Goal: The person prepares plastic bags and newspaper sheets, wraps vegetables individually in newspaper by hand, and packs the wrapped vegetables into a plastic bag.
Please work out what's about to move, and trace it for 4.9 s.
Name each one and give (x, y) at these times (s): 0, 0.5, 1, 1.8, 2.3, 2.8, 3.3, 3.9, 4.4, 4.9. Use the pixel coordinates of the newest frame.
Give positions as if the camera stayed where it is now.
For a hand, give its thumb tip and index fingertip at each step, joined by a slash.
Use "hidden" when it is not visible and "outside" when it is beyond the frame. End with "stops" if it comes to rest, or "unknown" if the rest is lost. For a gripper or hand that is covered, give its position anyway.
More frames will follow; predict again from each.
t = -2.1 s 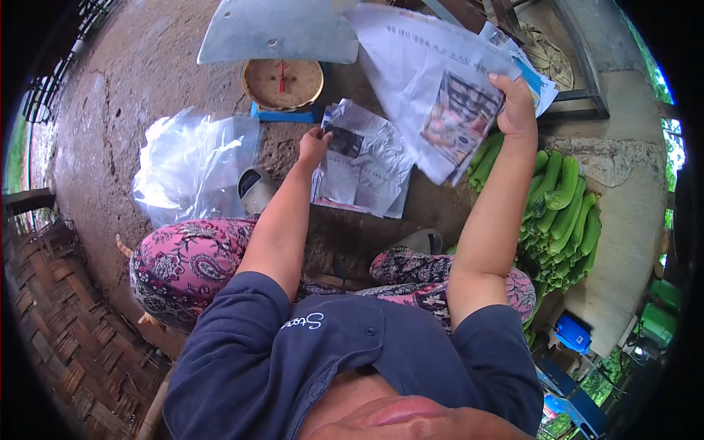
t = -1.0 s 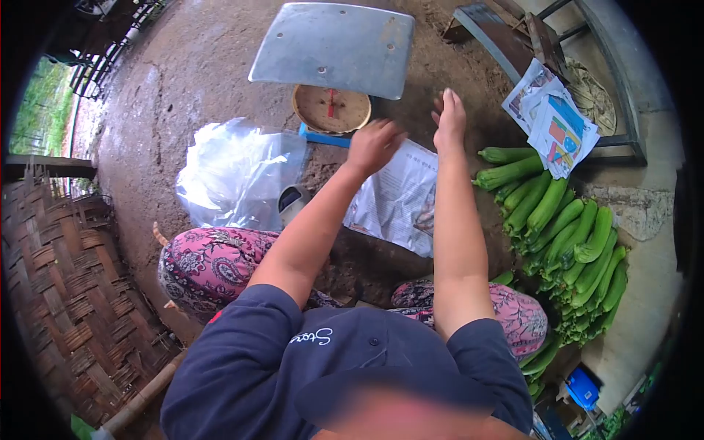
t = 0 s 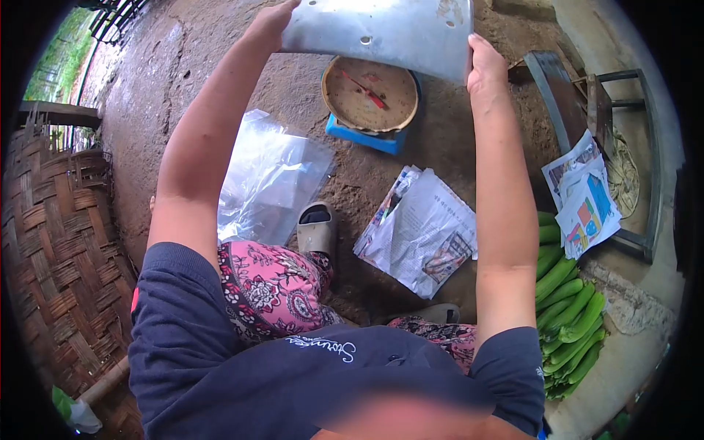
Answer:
blue weighing scale with metal tray: (372, 68) (345, 44) (354, 38) stops
clear plastic bag: (273, 181) (273, 181) (258, 187) outside (446, 191) (570, 198) (567, 207) (479, 297) (476, 363) (488, 358)
clear plastic bag: hidden hidden hidden (275, 378) (343, 284) (333, 197) (175, 245) hidden hidden hidden
left hand: outside/(307, 9) outside (251, 165)/(259, 141) (379, 342)/(385, 308) (250, 167)/(249, 93) (313, 228)/(317, 203) (178, 233)/(180, 217) (362, 158)/(368, 135) (464, 253)/(483, 210) (468, 229)/(494, 200)
right hand: (467, 33)/(465, 29) (427, 7)/(415, 3) (490, 68)/(488, 61) (310, 305)/(329, 157) (486, 150)/(463, 130) (613, 206)/(604, 194) (588, 198)/(582, 197) (526, 256)/(526, 242) (548, 279)/(575, 215) (547, 251)/(544, 169)

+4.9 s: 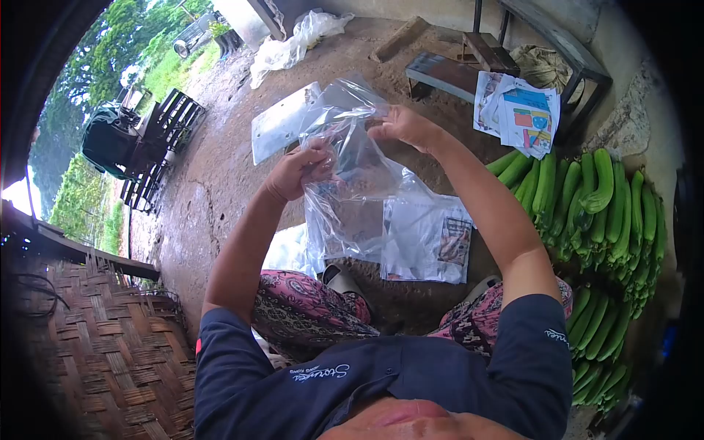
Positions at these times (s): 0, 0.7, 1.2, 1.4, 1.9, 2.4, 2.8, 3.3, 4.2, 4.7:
clear plastic bag: (352, 176) (349, 166) (349, 192) (350, 192) (343, 146) (360, 180) (339, 159) (393, 146) (370, 154) (368, 151)
left hand: (320, 152)/(336, 141) (305, 135)/(301, 120) (336, 141)/(351, 155) (333, 147)/(344, 156) (270, 124)/(278, 129) (351, 164)/(336, 145) (278, 163)/(276, 158) (306, 160)/(317, 164) (288, 146)/(294, 142) (294, 142)/(298, 139)
right hand: (369, 133)/(359, 116) (369, 105)/(369, 112) (334, 147)/(343, 149) (332, 160)/(352, 158) (410, 119)/(419, 122) (354, 121)/(355, 116) (343, 134)/(342, 127) (492, 86)/(481, 84) (450, 135)/(443, 128) (456, 128)/(447, 125)

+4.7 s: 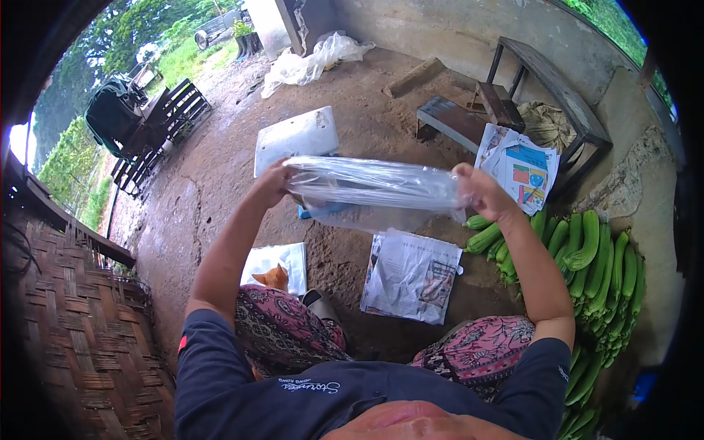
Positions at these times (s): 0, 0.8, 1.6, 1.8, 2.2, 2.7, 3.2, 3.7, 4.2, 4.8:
clear plastic bag: (376, 189) (399, 187) (387, 184) (389, 185) (400, 186) (434, 207) (388, 166) (422, 193) (411, 196) (412, 194)
left hand: (305, 165)/(308, 163) (321, 192)/(326, 188) (307, 171)/(315, 164) (312, 187)/(309, 179) (324, 196)/(328, 188) (356, 226)/(372, 213) (295, 173)/(308, 148) (347, 208)/(356, 198) (356, 199)/(363, 195) (366, 205)/(365, 203)
right hand: (463, 181)/(454, 176) (479, 164)/(472, 159) (466, 185)/(463, 182) (471, 166)/(465, 158) (480, 165)/(477, 155) (501, 181)/(500, 174) (490, 177)/(480, 175) (487, 187)/(477, 183) (469, 190)/(464, 186) (454, 196)/(456, 194)

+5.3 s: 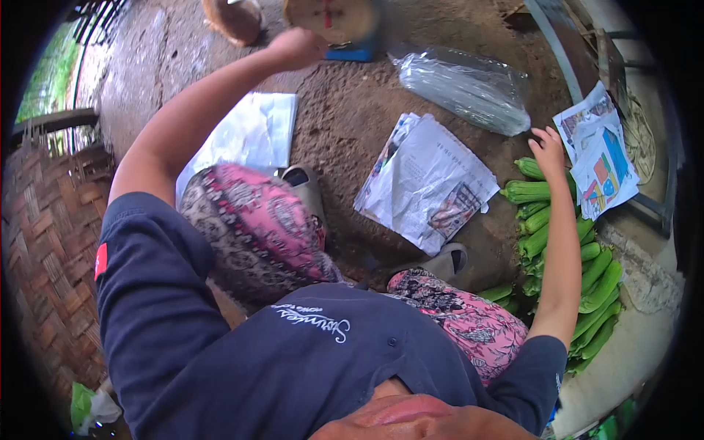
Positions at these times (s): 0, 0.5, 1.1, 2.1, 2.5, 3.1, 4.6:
left hand: (320, 54)/(321, 50) (306, 10)/(299, 2) (317, 15)/(309, 4) (318, 18)/(308, 6) (318, 17)/(308, 4) (318, 16)/(307, 2) (318, 10)/outside
right hand: (530, 141)/(534, 129) (559, 234)/(561, 215) (545, 234)/(546, 217) (524, 236)/(523, 216) (518, 233)/(516, 213) (511, 231)/(509, 211) (504, 219)/(502, 195)

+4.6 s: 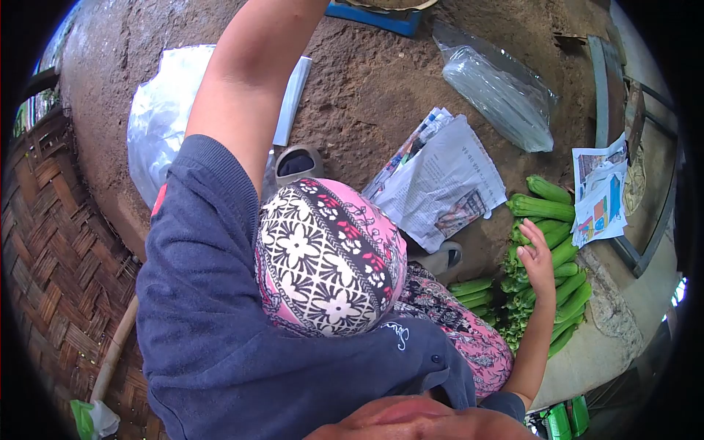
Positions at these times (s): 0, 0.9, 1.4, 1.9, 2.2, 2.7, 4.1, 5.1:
long green gourd: (556, 235) (556, 235) (556, 235) (556, 235) (556, 235) (556, 235) (556, 235) (424, 182)

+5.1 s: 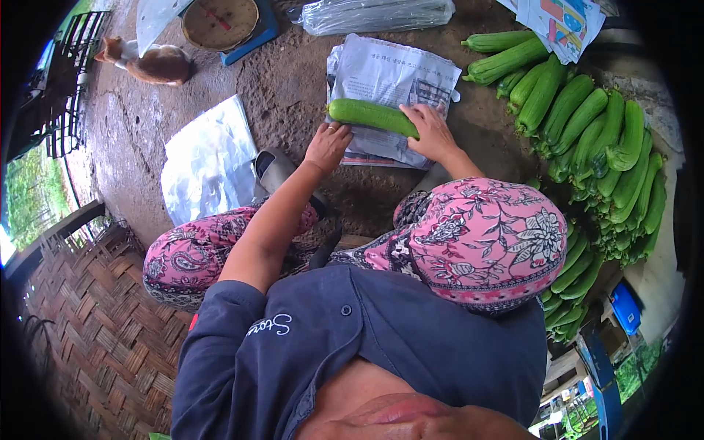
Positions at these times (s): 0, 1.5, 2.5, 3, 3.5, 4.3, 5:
printed newspaper sheet: (393, 97) (389, 89) (377, 97) (386, 90) (389, 83) (372, 51) (336, 41)
clear plastic bag: (376, 14) (376, 14) (376, 14) (376, 14) (376, 14) (376, 7) outside
left hand: (342, 144)/(348, 137) (353, 91)/(349, 86) (370, 75)/(379, 71) (389, 61)/(383, 54) (378, 26)/(383, 29) (307, 20)/(305, 16) (298, 19)/(297, 10)
right hand: (411, 138)/(404, 110) (395, 117)/(390, 105) (380, 101)/(383, 86) (407, 83)/(400, 78) (393, 92)/(390, 74) (364, 52)/(374, 39) (316, 35)/(333, 27)

